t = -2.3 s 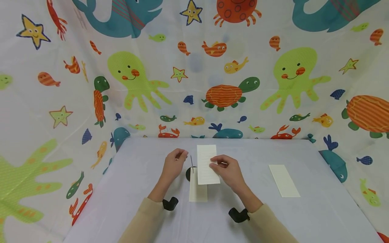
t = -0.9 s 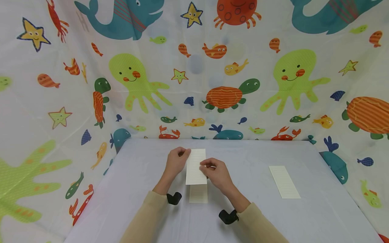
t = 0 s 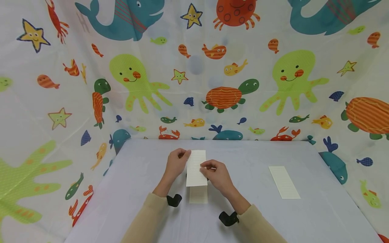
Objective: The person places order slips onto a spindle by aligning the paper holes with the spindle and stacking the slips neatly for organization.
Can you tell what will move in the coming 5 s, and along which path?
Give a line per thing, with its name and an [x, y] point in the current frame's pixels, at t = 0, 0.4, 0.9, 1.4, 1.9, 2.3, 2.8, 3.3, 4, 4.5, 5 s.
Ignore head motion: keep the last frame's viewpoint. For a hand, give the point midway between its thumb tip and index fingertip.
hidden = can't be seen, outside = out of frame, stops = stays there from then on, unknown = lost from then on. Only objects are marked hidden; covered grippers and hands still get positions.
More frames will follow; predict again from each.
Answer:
white lined order slip: [197, 168] [197, 169] [198, 169] [197, 169] [197, 172] [197, 175] [197, 180] [197, 184] stops
left hand: [186, 153] [187, 153] [187, 153] [187, 154] [187, 158] [187, 161] [188, 164] [189, 169] [188, 170] [189, 175] [190, 176]
right hand: [197, 168] [197, 169] [199, 168] [198, 169] [198, 172] [198, 178] [199, 184] [201, 189] [201, 191] [200, 191] [203, 191]

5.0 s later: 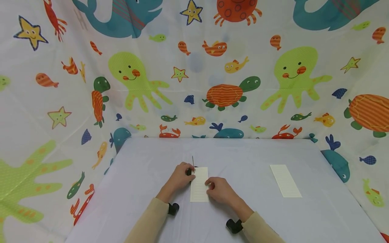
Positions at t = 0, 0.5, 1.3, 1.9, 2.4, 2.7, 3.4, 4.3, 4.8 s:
right hand: [204, 190] [213, 192] [229, 191] [239, 189] [248, 185] [255, 183] [270, 177] [283, 180] [283, 180]

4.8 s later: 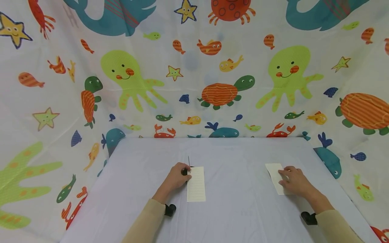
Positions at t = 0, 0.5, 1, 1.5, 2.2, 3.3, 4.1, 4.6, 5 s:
white lined order slip: [278, 179] [277, 180] [275, 182] [269, 181] [254, 178] [230, 175] [214, 168] [205, 167] [198, 167]
left hand: [187, 175] [186, 175] [186, 175] [186, 175] [186, 174] [185, 174] [181, 163] [182, 154] [183, 150]
right hand: [278, 178] [279, 179] [275, 179] [270, 178] [255, 176] [230, 171] [213, 167] [204, 166] [197, 165]

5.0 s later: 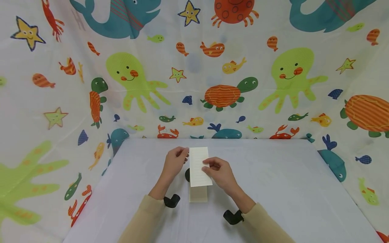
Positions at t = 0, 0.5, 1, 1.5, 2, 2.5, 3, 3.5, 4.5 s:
white lined order slip: [200, 167] [197, 167] [197, 167] [197, 168] [197, 168] [197, 169] [196, 169] [196, 170] [197, 179]
left hand: [186, 150] [186, 151] [186, 152] [187, 153] [187, 153] [187, 153] [187, 153] [187, 155] [187, 164]
right hand: [200, 165] [196, 166] [197, 167] [197, 167] [197, 168] [196, 169] [196, 170] [196, 171] [198, 182]

